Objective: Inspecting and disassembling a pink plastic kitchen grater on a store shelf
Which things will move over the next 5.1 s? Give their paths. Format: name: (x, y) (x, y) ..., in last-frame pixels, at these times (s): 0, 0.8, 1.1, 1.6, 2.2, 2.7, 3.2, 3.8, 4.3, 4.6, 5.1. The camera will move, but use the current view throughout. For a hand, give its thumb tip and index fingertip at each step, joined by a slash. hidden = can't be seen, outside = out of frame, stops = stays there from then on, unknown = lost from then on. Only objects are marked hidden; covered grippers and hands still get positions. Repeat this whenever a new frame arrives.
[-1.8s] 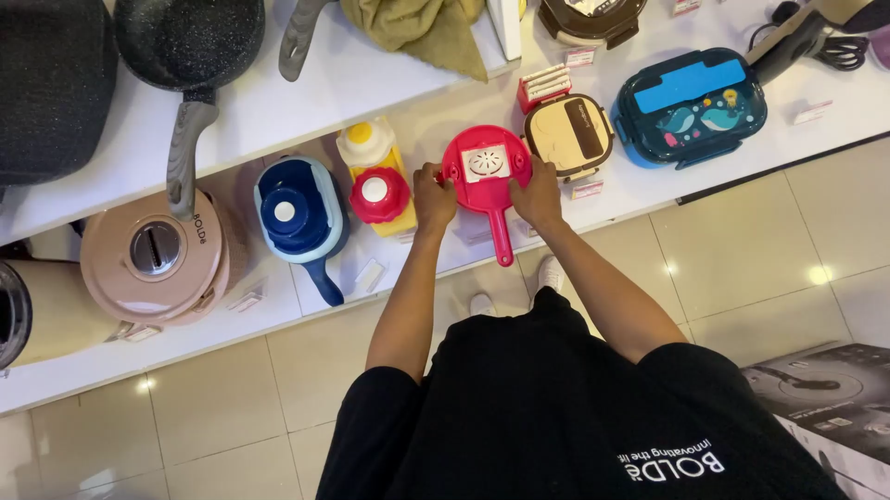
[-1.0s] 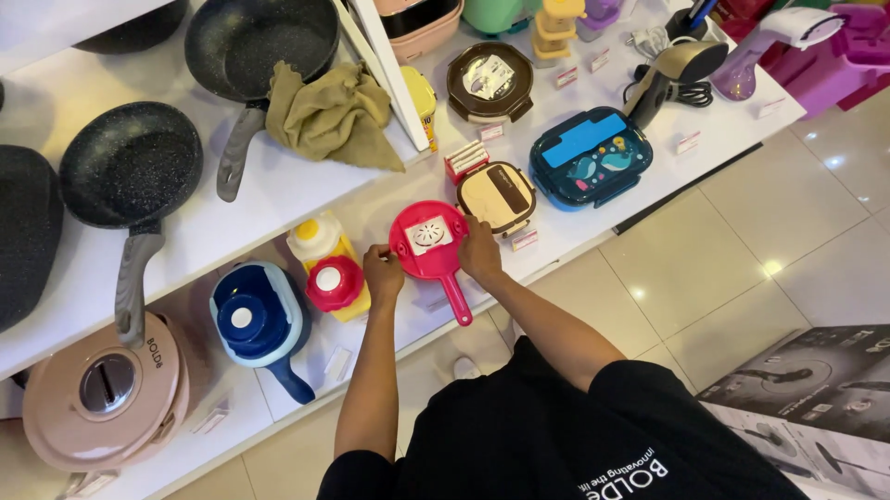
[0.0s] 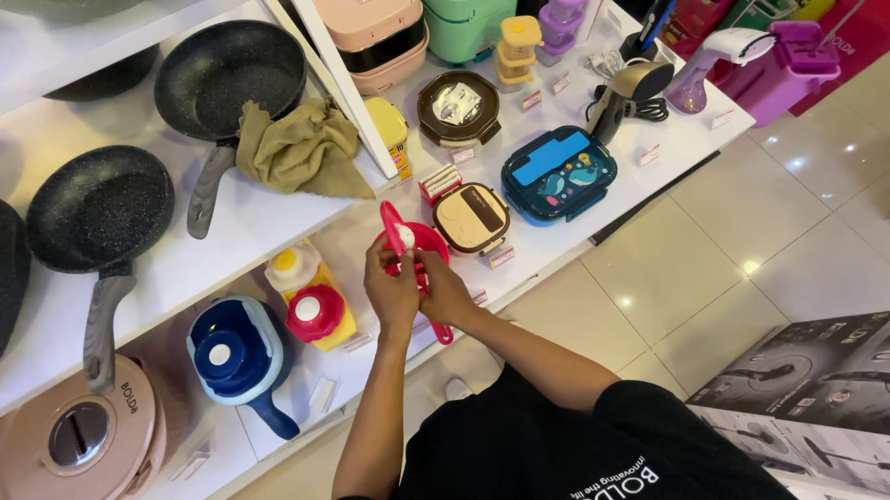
pink grater lid with handle: (398, 233) (405, 253) (409, 254) (402, 254) (404, 256) (408, 258) (432, 214) (446, 205) (458, 199) (438, 226) (433, 247)
pink strainer basket: (427, 250) hidden hidden hidden hidden hidden (401, 256) (407, 256) (389, 246) (366, 250) (376, 248)
white juicer insert: (405, 236) (403, 248) (407, 248) (400, 250) (401, 252) (406, 254) (432, 209) (447, 200) (460, 194) (437, 221) hidden
white perforated grater plate: hidden hidden hidden hidden hidden hidden (412, 266) (412, 266) (396, 248) (362, 259) (372, 259)
left hand: (408, 254)/(386, 238) (382, 276)/(365, 267) (388, 278)/(371, 267) (380, 278)/(363, 272) (382, 285)/(373, 278) (380, 287)/(378, 282) (421, 295)/(419, 286) (422, 294)/(418, 289) (406, 286)/(404, 281) (388, 294)/(387, 290) (396, 290)/(396, 285)
right hand: (406, 292)/(405, 252) (428, 251)/(439, 238) (435, 251)/(445, 238) (427, 262)/(440, 236) (435, 303)/(440, 287) (443, 307)/(448, 291) (463, 271)/(466, 256) (474, 263)/(477, 249) (481, 258)/(485, 246) (463, 280)/(469, 268) (436, 305)/(445, 288)

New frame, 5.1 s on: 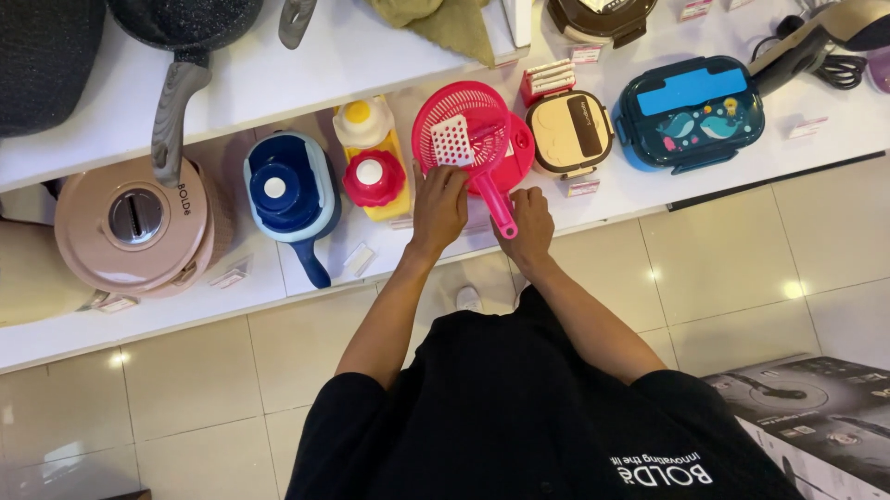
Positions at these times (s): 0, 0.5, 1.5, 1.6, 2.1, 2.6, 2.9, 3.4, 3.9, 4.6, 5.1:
pink grater lid with handle: (517, 150) (516, 148) (513, 135) (511, 134) (504, 141) (496, 155) (483, 162) (491, 166) (552, 143) (493, 148) (495, 149)
pink strainer basket: (462, 131) (458, 124) (459, 149) (457, 151) (447, 168) (448, 169) (439, 170) (435, 172) (438, 169) (412, 170) (418, 164)
white juicer insert: hidden hidden (511, 130) (508, 129) (496, 140) (493, 151) (479, 158) (487, 162) (549, 139) (488, 143) (489, 143)
white perforated grater plate: (452, 142) (448, 135) (473, 175) (471, 179) (461, 191) hidden hidden hidden (440, 184) (419, 182) (425, 177)
left hand: (468, 184)/(469, 179) (467, 177)/(467, 173) (482, 199)/(490, 194) (483, 199)/(489, 193) (449, 185)/(438, 175) (460, 189)/(457, 185) (441, 202)/(469, 177) (448, 186)/(443, 176) (403, 202)/(415, 183) (382, 209)/(392, 184) (390, 202)/(399, 179)
right hand: (497, 215)/(513, 199) (497, 214)/(510, 200) (512, 194)/(507, 200) (514, 192)/(508, 196) (521, 208)/(514, 212) (516, 237)/(514, 204) (495, 247)/(497, 211) (494, 248)/(497, 221) (539, 221)/(583, 194) (494, 214)/(515, 190) (495, 222)/(516, 193)

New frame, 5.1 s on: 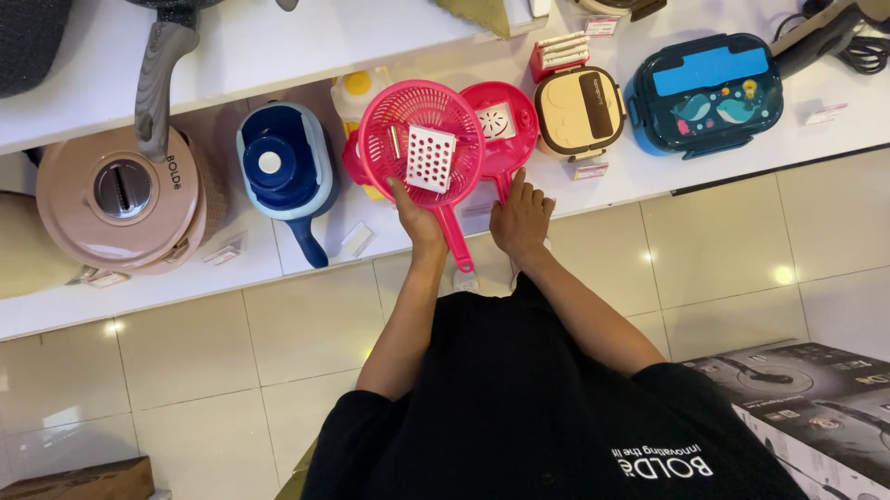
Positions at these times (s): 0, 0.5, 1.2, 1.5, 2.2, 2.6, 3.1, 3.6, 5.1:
pink grater lid with handle: (501, 128) (493, 128) (500, 126) (499, 126) (495, 111) (550, 88) (511, 118) (439, 157) (485, 151)
pink strainer basket: (421, 143) (416, 146) (422, 124) (414, 126) (417, 154) (426, 156) (462, 131) (485, 127) (485, 127)
pink bowl with handle and spout: (503, 144) (503, 144) (503, 144) (503, 144) (496, 127) (481, 99) stops
white perforated grater plate: (430, 158) (423, 162) (428, 145) (422, 145) (424, 167) (429, 169) (495, 131) (495, 131) (562, 120)
left hand: (390, 181)/(400, 158) (383, 183)/(394, 160) (393, 165)/(397, 150) (386, 169)/(391, 151) (386, 179)/(393, 162) (400, 159)/(396, 159) (481, 127)/(454, 136) (422, 176)/(432, 159) (505, 199)/(500, 178)
right hand: (497, 205)/(520, 175) (518, 143)/(530, 140) (498, 148)/(505, 137) (480, 201)/(503, 176) (468, 167)/(481, 138) (526, 133)/(536, 108) (495, 178)/(498, 142) (457, 212)/(446, 167) (585, 129)/(547, 91)

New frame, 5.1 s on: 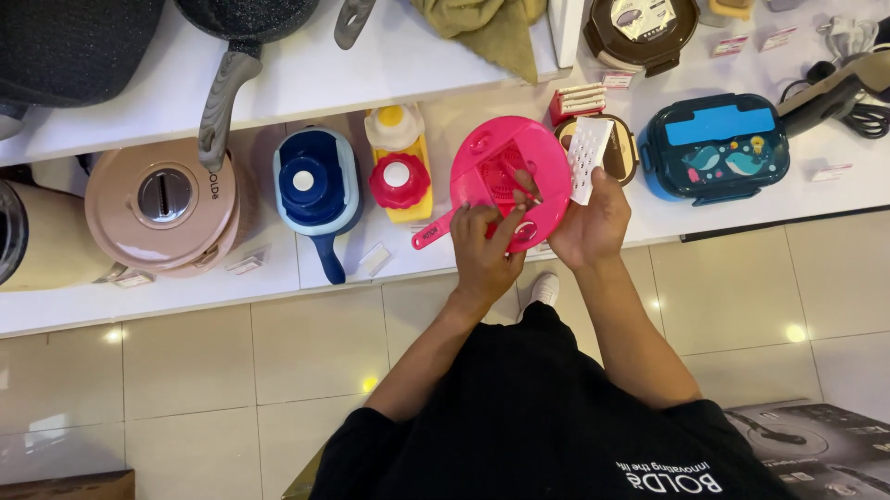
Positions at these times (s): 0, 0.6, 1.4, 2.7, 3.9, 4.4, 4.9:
pink grater lid with handle: (510, 182) (514, 207) (525, 197) (481, 184) (514, 210) (515, 209) (519, 192)
white perforated grater plate: (588, 157) (560, 141) (537, 197) (473, 173) (519, 200) (519, 200) (527, 184)
left hand: (526, 228)/(522, 208) (497, 215)/(494, 207) (522, 211)/(515, 202) (474, 203)/(472, 194) (510, 185)/(499, 195) (509, 185)/(498, 196) (513, 190)/(500, 178)
right hand: (605, 168)/(571, 132) (560, 152)/(553, 137) (549, 194)/(524, 172) (499, 186)/(488, 164) (515, 180)/(526, 188) (514, 187)/(522, 184) (527, 162)/(536, 162)

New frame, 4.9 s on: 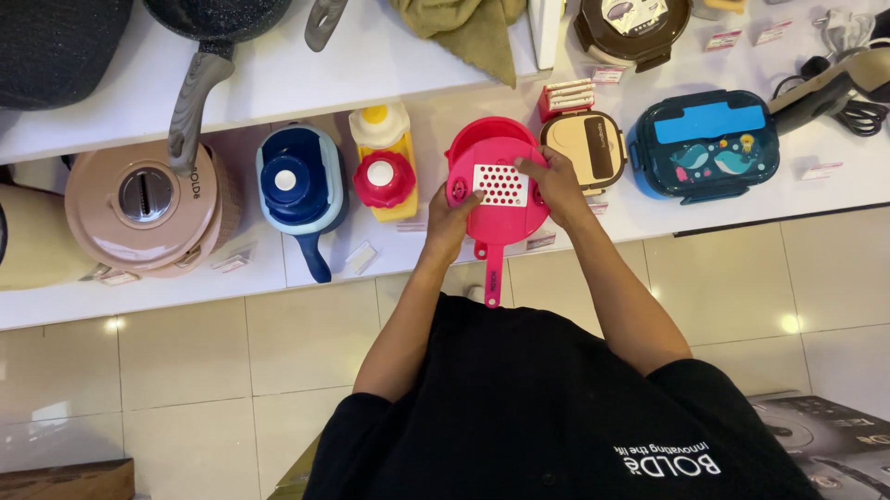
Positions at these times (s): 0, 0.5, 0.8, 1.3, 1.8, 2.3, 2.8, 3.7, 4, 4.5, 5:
pink grater lid with handle: (498, 190) (512, 166) (553, 155) (504, 180) (461, 163) (461, 164) (452, 159) (463, 177) (445, 187) (451, 192) (474, 184)
pink strainer basket: (492, 131) (492, 131) (481, 152) (522, 119) (522, 119) (552, 137) (577, 104) (522, 123) (488, 129) (491, 133) (512, 130)
pink bowl with handle and spout: (489, 129) (489, 129) (481, 156) (540, 157) stops
white juicer insert: hidden hidden hidden hidden hidden hidden (508, 169) hidden hidden hidden (562, 152)
white perforated grater plate: (501, 185) (517, 161) (557, 150) (507, 175) (461, 158) (461, 156) (452, 153) hidden hidden hidden hidden
left hand: (491, 189)/(480, 176) (462, 184)/(461, 182) (485, 230)/(476, 210) (467, 218)/(481, 217) (472, 204)/(463, 198) (466, 196)/(457, 191) (457, 196)/(443, 184) (480, 180)/(476, 177) (458, 186)/(464, 188) (459, 207)/(462, 207) (494, 198)/(483, 196)
right hand: (506, 159)/(516, 160) (530, 145)/(541, 144) (573, 137)/(580, 133) (516, 155)/(527, 152) (513, 183)/(518, 178) (495, 214)/(501, 180) (547, 185)/(543, 162) (493, 200)/(487, 177) (513, 170)/(516, 153) (489, 158)/(514, 126) (522, 157)/(568, 137)

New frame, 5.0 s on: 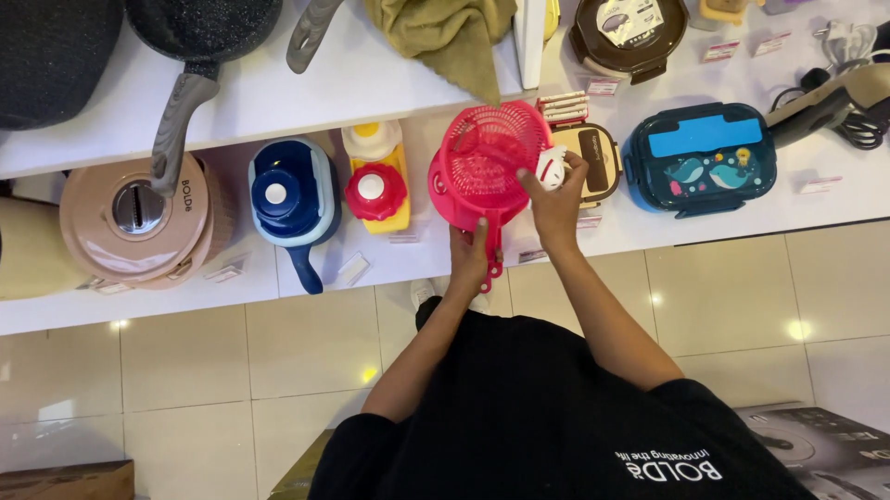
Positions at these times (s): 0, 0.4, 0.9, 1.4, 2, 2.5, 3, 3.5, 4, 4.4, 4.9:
pink grater lid with handle: (464, 199) (469, 178) (483, 173) (420, 182) (447, 187) (464, 194) (448, 183) (440, 192) (444, 184) (449, 184) (488, 176)
pink strainer basket: (492, 156) (520, 147) (556, 139) (508, 165) (507, 169) (505, 159) (505, 159) (505, 159) (505, 159) (505, 159) hidden
white juicer insert: (552, 168) (579, 163) (608, 170) (561, 179) (530, 196) (510, 225) (519, 166) (512, 162) (506, 159) (501, 157) hidden
white perforated grater plate: hidden (469, 167) (483, 165) (417, 178) (446, 180) (462, 189) (447, 178) (438, 188) (442, 180) (447, 180) (487, 169)
left hand: (484, 214)/(474, 211) (483, 215)/(474, 202) (482, 210)/(474, 197) (430, 227)/(415, 214) (455, 229)/(444, 215) (464, 231)/(456, 221) (453, 230)/(437, 213) (442, 239)/(428, 224) (445, 233)/(431, 217) (451, 230)/(435, 213) (487, 212)/(478, 199)
right hand: (512, 173)/(559, 154) (545, 176)/(583, 145) (577, 176)/(613, 157) (527, 190)/(565, 166) (507, 200)/(538, 186) (493, 240)/(505, 207) (501, 162)/(521, 146) (483, 188)/(488, 174) (482, 186)/(487, 176) (514, 164)/(506, 148) (530, 144)/(525, 148)

